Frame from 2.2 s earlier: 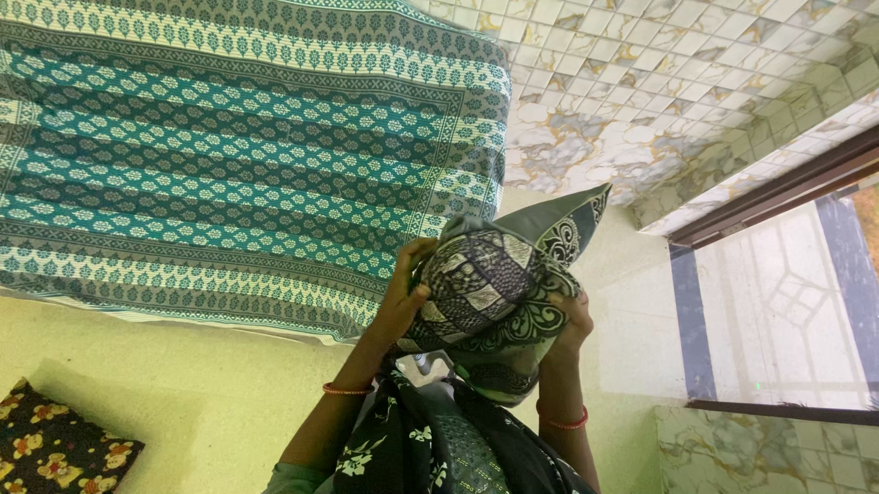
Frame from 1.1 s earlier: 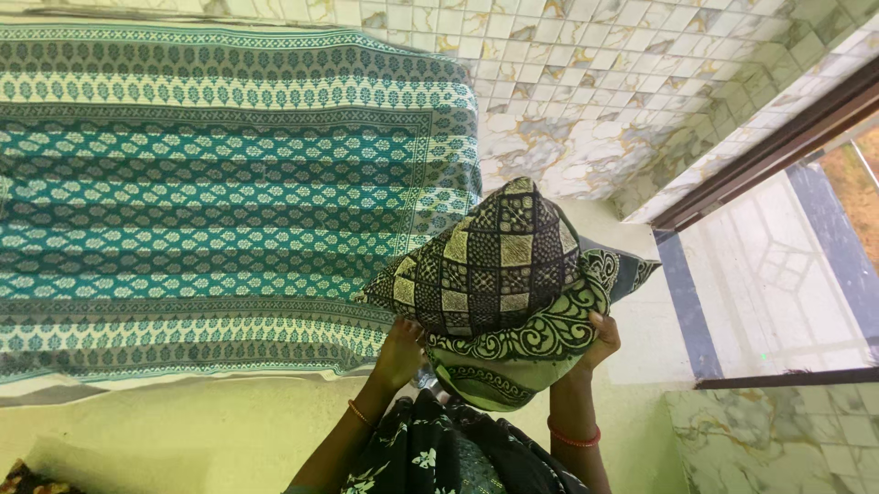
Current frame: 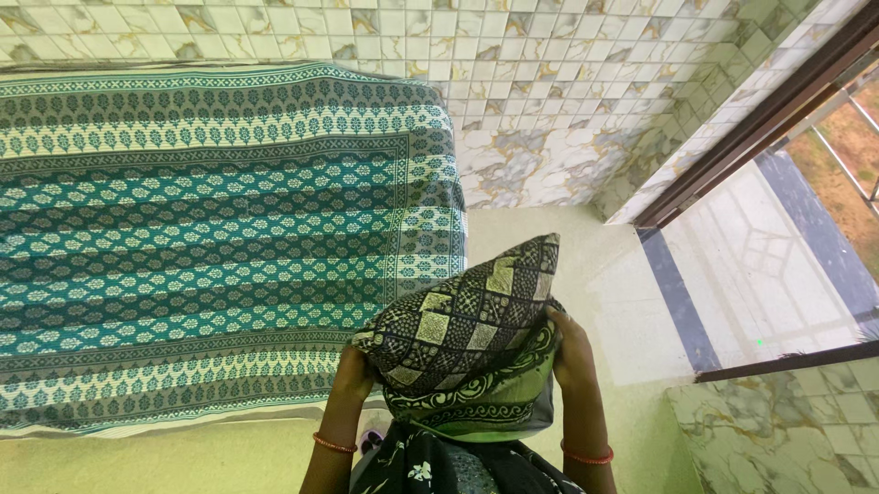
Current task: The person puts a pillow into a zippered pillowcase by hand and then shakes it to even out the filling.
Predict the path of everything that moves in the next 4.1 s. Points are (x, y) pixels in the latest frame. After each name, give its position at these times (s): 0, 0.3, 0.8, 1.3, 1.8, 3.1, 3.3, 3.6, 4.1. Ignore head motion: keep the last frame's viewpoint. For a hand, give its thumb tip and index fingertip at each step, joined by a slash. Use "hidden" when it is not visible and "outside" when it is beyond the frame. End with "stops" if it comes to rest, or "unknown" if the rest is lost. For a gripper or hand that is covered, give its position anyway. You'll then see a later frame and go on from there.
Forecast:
black and cream checkered pillow: (467, 321) (475, 326) (480, 331) (487, 363) (486, 383) (523, 288) (547, 261) (565, 275) (547, 254)
grey zippered pillowcase with swirl pattern: (483, 384) (477, 379) (411, 311) (415, 302) (416, 304) (425, 275) (446, 260) (467, 259) (427, 268)
left hand: (368, 327)/(381, 325) (385, 318)/(394, 310) (445, 307)/(453, 305) (488, 345)/(491, 332) (479, 374)/(501, 359) (506, 400)/(515, 376) (449, 361)/(436, 319) (339, 331)/(348, 296) (385, 309)/(410, 305)
right hand: (553, 311)/(539, 309) (551, 323)/(536, 322) (534, 311)/(506, 309) (507, 352)/(466, 365) (504, 358)/(476, 362) (507, 338)/(485, 340) (509, 332)/(487, 334) (505, 299)/(484, 299) (517, 357)/(488, 353)

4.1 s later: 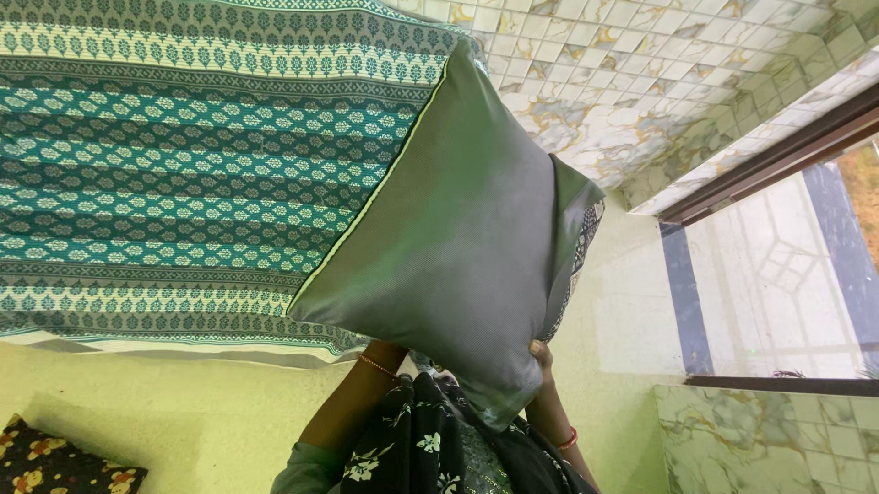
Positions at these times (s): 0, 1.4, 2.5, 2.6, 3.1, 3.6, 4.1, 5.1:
black and cream checkered pillow: (584, 244) (533, 225) (579, 270) (565, 269) (470, 314) (477, 321) (483, 317) (484, 313)
grey zippered pillowcase with swirl pattern: (456, 233) (405, 268) (478, 294) (474, 301) (499, 279) (507, 291) (482, 287) (450, 305)
left hand: (407, 266)/(432, 266) (378, 267)/(408, 264) (375, 281)/(393, 284) (394, 289)/(415, 294) (434, 300)/(428, 286) (449, 263)/(437, 247) (443, 266)/(451, 271) (459, 301)/(452, 284)
right hand: (529, 340)/(498, 330) (520, 298)/(515, 281) (635, 254)/(620, 252) (638, 250)/(624, 246) (562, 252)/(550, 246) (531, 272)/(515, 248) (524, 254)/(517, 261) (511, 245)/(518, 242)

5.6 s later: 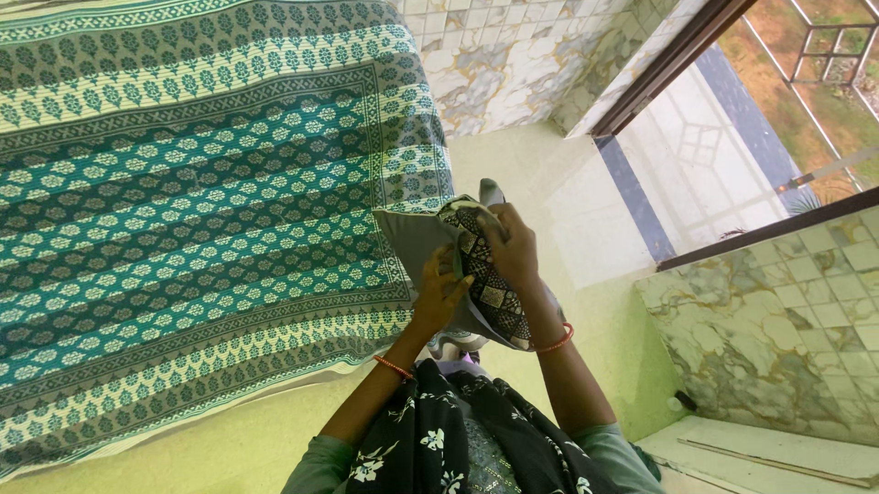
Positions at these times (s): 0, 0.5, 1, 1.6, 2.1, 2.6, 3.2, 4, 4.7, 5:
black and cream checkered pillow: (492, 285) (481, 299) (482, 305) (514, 334) (514, 306) (515, 306) (505, 294) (497, 285) stops
grey zippered pillowcase with swirl pattern: (453, 274) (460, 287) (463, 286) (460, 295) (458, 304) (457, 307) (456, 299) (453, 300) (456, 301) (460, 298)
left hand: (472, 281)/(466, 278) (452, 274)/(442, 257) (426, 260)/(432, 263) (445, 259)/(444, 260) (453, 265)/(448, 258) (446, 262)/(441, 254) (436, 254)/(432, 254) (426, 256)/(427, 254) (442, 251)/(417, 244) (438, 254)/(430, 238)
right hand: (486, 219)/(488, 215) (453, 250)/(448, 239) (448, 269)/(439, 258) (460, 281)/(453, 274) (447, 257)/(437, 225) (444, 252)/(439, 247) (438, 242)/(433, 238) (434, 237)/(427, 228) (437, 231)/(430, 229) (440, 231)/(434, 225)

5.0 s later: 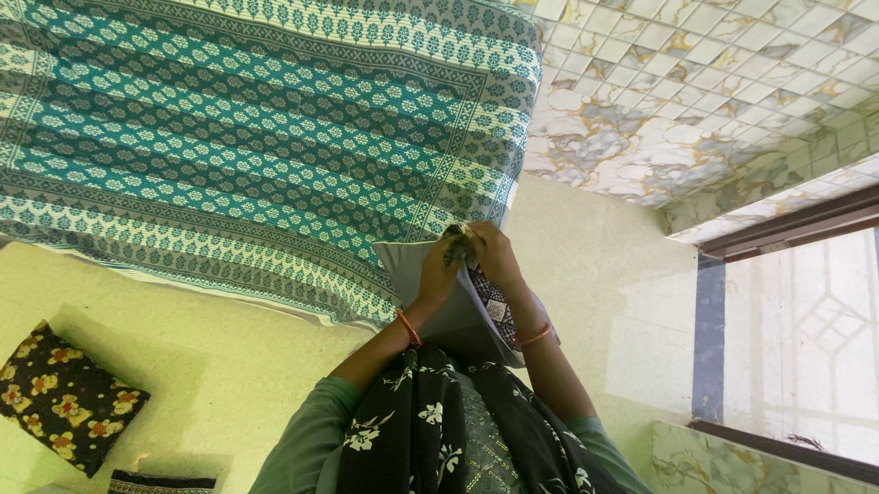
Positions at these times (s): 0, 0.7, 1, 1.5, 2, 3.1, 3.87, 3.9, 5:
black and cream checkered pillow: (494, 305) (484, 282) (535, 311) (530, 310) (523, 309) (525, 305) (500, 281) (500, 280) (520, 309)
left hand: (460, 254)/(461, 236) (466, 249)/(456, 230) (473, 259)/(476, 243) (479, 263)/(481, 256) (477, 263)/(475, 258) (462, 246)/(468, 255) (446, 272)/(424, 252) (447, 271)/(426, 255) (446, 282)/(434, 285)
right hand: (471, 233)/(470, 225) (476, 237)/(474, 231) (463, 249)/(459, 238) (482, 263)/(491, 250) (457, 276)/(479, 262) (462, 276)/(467, 279) (450, 293)/(444, 287) (450, 292)/(444, 287) (451, 289)/(453, 289)

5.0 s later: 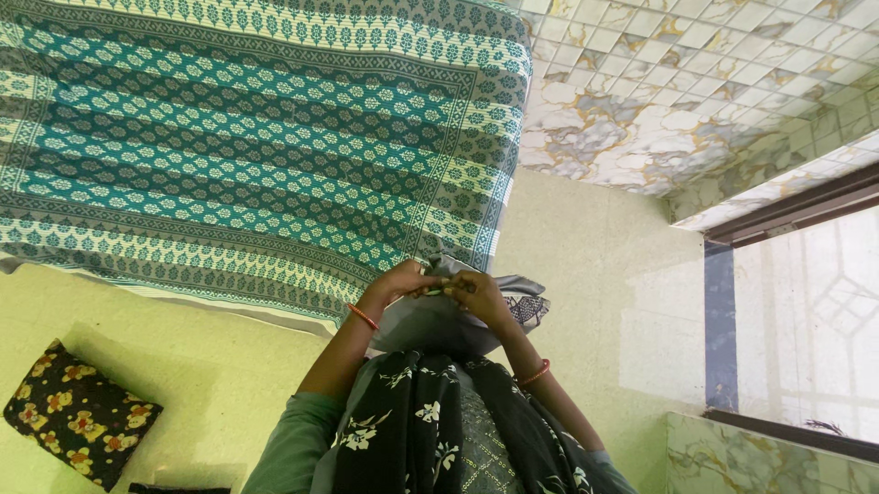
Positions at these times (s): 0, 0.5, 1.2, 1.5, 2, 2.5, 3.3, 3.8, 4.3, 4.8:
black and cream checkered pillow: (519, 307) (518, 316) (537, 314) (536, 310) (537, 320) (511, 354) (471, 311) (470, 307) (474, 311) (477, 307)
grey zippered pillowcase with swirl pattern: (446, 313) (444, 315) (452, 313) (454, 312) (457, 314) (458, 320) (454, 295) stops
left hand: (444, 284)/(432, 287) (427, 297)/(425, 288) (449, 273)/(449, 277) (454, 286)/(457, 281) (465, 283)/(460, 282) (470, 287)/(467, 283) (496, 248)/(488, 248) (490, 246)/(485, 247) stops
right hand: (448, 291)/(451, 291) (446, 294)/(450, 295) (462, 281)/(458, 274) (462, 278)/(459, 270) (469, 269)/(476, 259) (485, 321)/(499, 307) (505, 288)/(498, 312) (514, 259)/(522, 245) (485, 239)/(485, 232) (489, 234)/(494, 233)

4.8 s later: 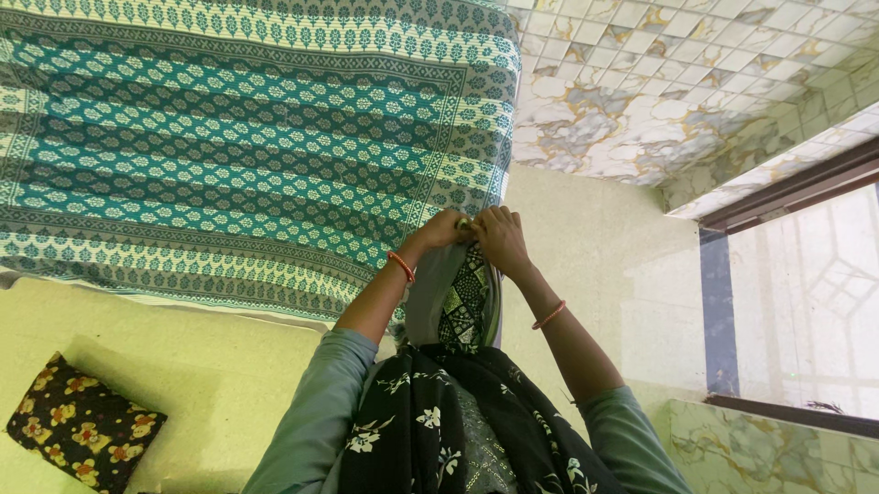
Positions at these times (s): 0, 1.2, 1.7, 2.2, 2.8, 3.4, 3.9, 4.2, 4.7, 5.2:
left hand: (474, 239)/(468, 236) (461, 232)/(461, 222) (453, 219)/(452, 228) (457, 221)/(454, 236) (455, 221)/(452, 234) (462, 223)/(458, 234) (464, 216)/(458, 215) (461, 212)/(449, 220) (458, 200)/(444, 214) (454, 215)/(438, 225)
right hand: (473, 225)/(478, 223) (468, 219)/(473, 221) (454, 247)/(457, 237) (441, 239)/(457, 240) (446, 242)/(466, 244) (460, 235)/(461, 238) (460, 233)/(468, 240) (459, 238)/(467, 245) (453, 251)/(462, 256) (455, 250)/(463, 254)

